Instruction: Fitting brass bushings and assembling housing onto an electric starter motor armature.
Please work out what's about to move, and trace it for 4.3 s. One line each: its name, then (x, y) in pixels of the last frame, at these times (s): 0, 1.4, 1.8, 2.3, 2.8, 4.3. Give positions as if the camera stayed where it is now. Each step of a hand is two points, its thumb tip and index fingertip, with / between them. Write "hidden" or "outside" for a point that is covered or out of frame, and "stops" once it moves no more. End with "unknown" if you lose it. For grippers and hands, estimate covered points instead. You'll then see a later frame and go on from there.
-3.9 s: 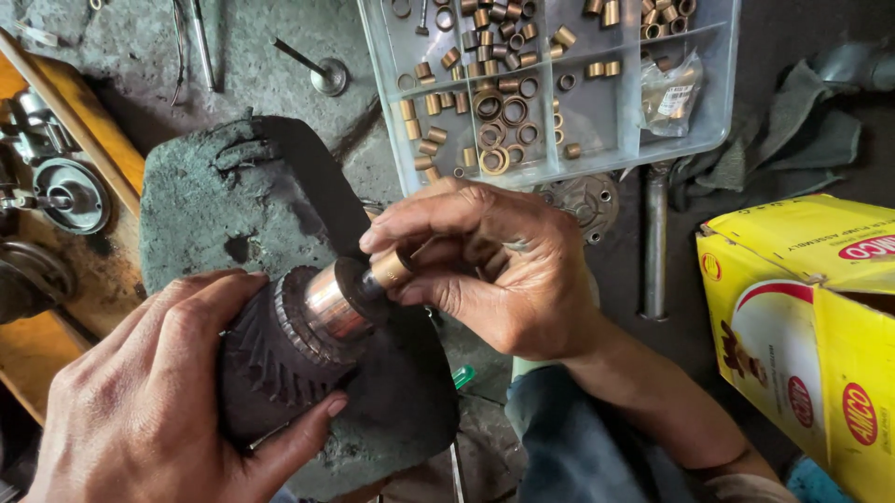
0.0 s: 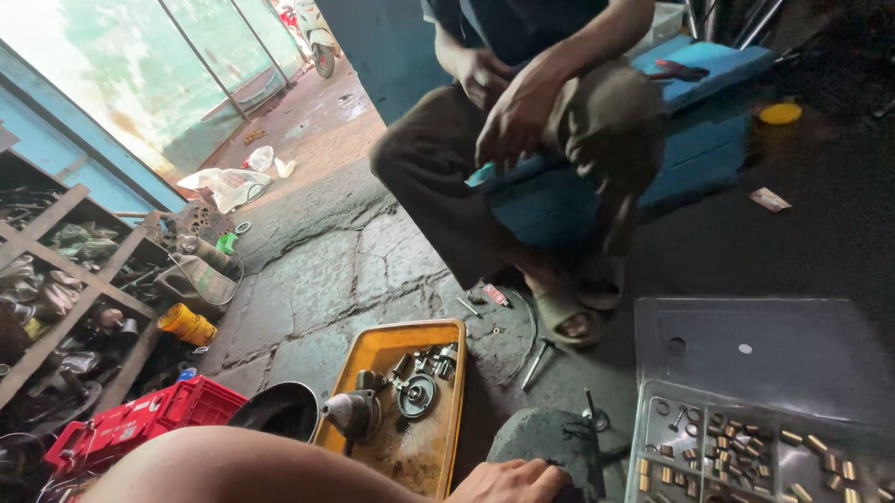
starter motor armature: (566, 495) outside outside outside outside outside
left hand: (548, 496)/(556, 481) outside outside outside outside outside
right hand: (695, 476)/(683, 476) outside outside outside outside (754, 494)/(730, 443)

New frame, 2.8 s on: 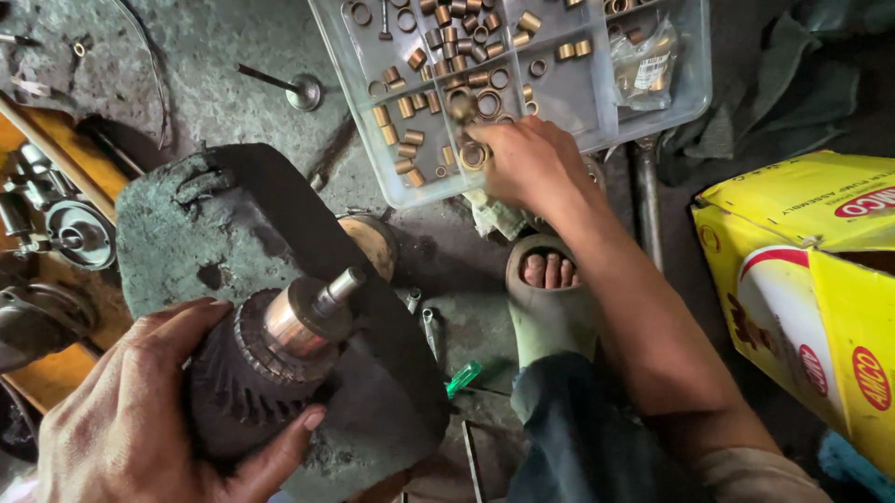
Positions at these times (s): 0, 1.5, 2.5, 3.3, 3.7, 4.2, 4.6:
starter motor armature: (266, 363) (259, 365) (262, 367) (254, 372) (250, 370) (244, 376) (244, 375)
dull brass bushing: hidden hidden hidden (473, 52) (344, 280) (318, 302) (318, 305)
left hand: (310, 405)/(205, 301) (300, 404)/(198, 306) (296, 412)/(197, 310) (295, 411)/(188, 313) (292, 418)/(198, 312) (290, 426)/(192, 321) (290, 428)/(193, 320)
right hand: (500, 168)/(473, 145) (480, 94)/(445, 45) (466, 89)/(429, 48) (450, 82)/(449, 55) (361, 289)/(356, 264) (342, 312)/(334, 260) (347, 308)/(376, 209)

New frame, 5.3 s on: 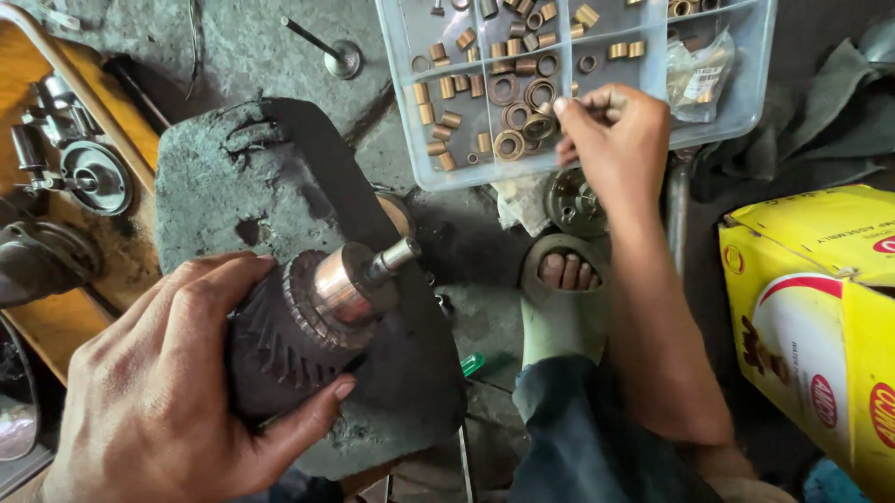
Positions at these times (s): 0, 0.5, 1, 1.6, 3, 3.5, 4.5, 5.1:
starter motor armature: (301, 328) (300, 330) (291, 338) (294, 340) (299, 337) (299, 337) (310, 344) (300, 354)
dull brass bushing: (528, 163) (584, 123) (619, 213) (616, 220) (616, 223) (596, 225) hidden hidden
left hand: (331, 380)/(252, 263) (330, 382)/(254, 263) (327, 381)/(242, 273) (334, 382)/(243, 273) (337, 380)/(247, 271) (337, 382)/(247, 271) (345, 378)/(252, 284) (335, 407)/(252, 288)
right hand: (565, 101)/(573, 113) (593, 136)/(595, 111) (647, 232)/(644, 205) (646, 233)/(640, 213) (623, 256)/(648, 239) (609, 258)/(631, 230) (538, 196)/(532, 186) (487, 440)/(485, 425)

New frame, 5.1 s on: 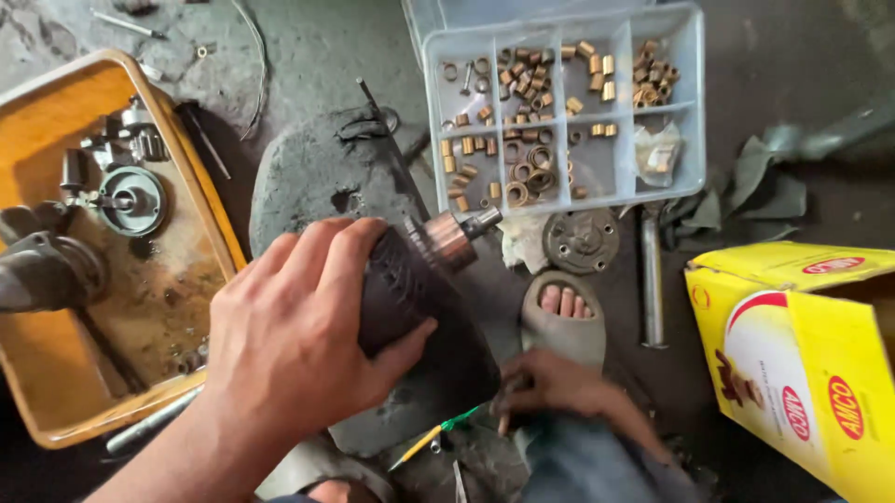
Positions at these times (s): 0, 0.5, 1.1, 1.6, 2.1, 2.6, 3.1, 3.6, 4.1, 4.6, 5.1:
starter motor armature: (403, 277) (410, 274) (421, 286) (415, 277) (412, 284) (417, 283) (418, 283) (417, 282) (415, 283) (418, 282) (406, 286)
dull brass bushing: hidden hidden (535, 228) (501, 227) (498, 231) (502, 231) (505, 230) (500, 233) (501, 231) (505, 229) (493, 234)
round metal end housing: (580, 239) (580, 239) (580, 239) (580, 239) (580, 239) (580, 239) (580, 239) (580, 239) (580, 239) (586, 203) (622, 246)
left hand: (423, 323)/(375, 222) (433, 318)/(388, 220) (436, 339)/(389, 240) (425, 333)/(385, 230) (425, 342)/(379, 233) (429, 344)/(381, 234) (431, 346)/(382, 232) (434, 338)/(390, 233) (430, 337)/(384, 232) (432, 334)/(386, 228) (425, 338)/(376, 234)
right hand: (507, 406)/(503, 396) (495, 378)/(483, 357) (544, 239)/(535, 221) (507, 237)/(506, 215) (505, 253)/(495, 227) (509, 249)/(496, 231) (508, 249)/(499, 232) (511, 254)/(502, 222) (533, 234)/(529, 185) (557, 217)/(614, 187) (734, 253)/(611, 211)

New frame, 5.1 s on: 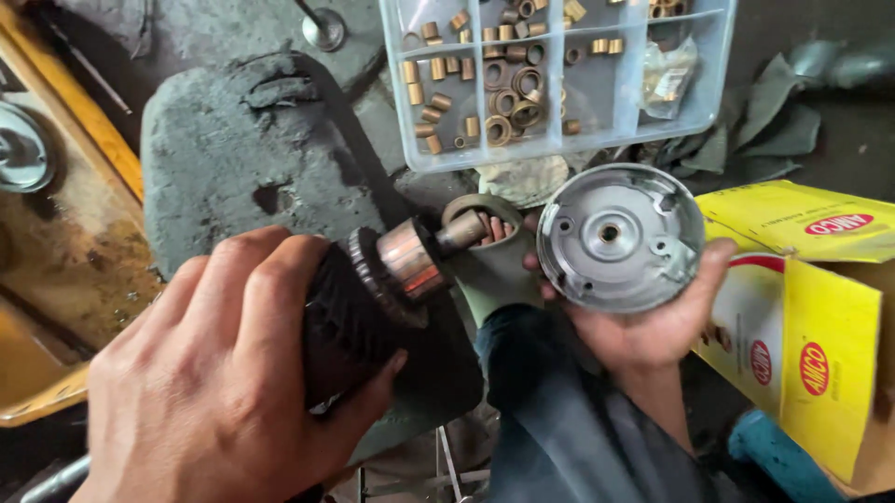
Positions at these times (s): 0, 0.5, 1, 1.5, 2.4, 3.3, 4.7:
starter motor armature: (354, 300) (364, 303) (364, 302) (364, 302) (373, 298) (370, 299) (363, 295)
round metal end housing: (618, 238) (639, 244) (631, 240) (630, 242) (594, 199) (562, 216) (582, 202)
right hand: (744, 244)/(603, 191) (760, 239)/(584, 201) (755, 243)/(584, 196) (756, 245)/(586, 196) (546, 217)/(614, 189) (569, 198)/(556, 163) (548, 234)/(603, 163)

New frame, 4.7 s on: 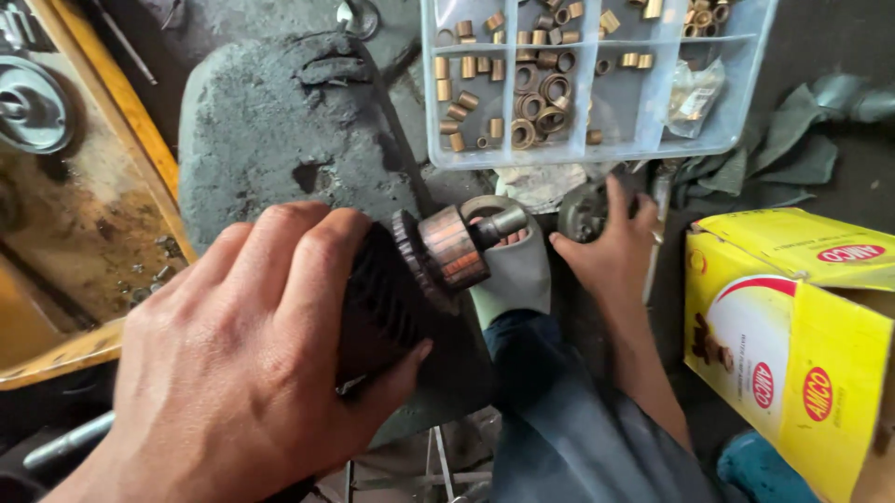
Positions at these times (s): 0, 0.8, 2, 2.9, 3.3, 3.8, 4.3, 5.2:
starter motor armature: (394, 282) (394, 291) (402, 296) (432, 296) (448, 294) (440, 291) (447, 295) (457, 290)
round metal end housing: (593, 210) (509, 236) (487, 252) (516, 256) (533, 253) (521, 257) (531, 272) (753, 159)
left hand: (408, 349)/(346, 212) (412, 356)/(351, 221) (402, 364)/(370, 217) (442, 367)/(412, 215) (447, 364)/(419, 213) (444, 365)/(420, 214) (441, 368)/(432, 223) (436, 370)/(423, 221)
right hand: (558, 239)/(616, 173) (490, 381)/(505, 110) (550, 398)/(506, 167) (524, 396)/(541, 160) (542, 400)/(554, 164) (560, 409)/(564, 161) (581, 399)/(528, 172) (841, 297)/(848, 73)

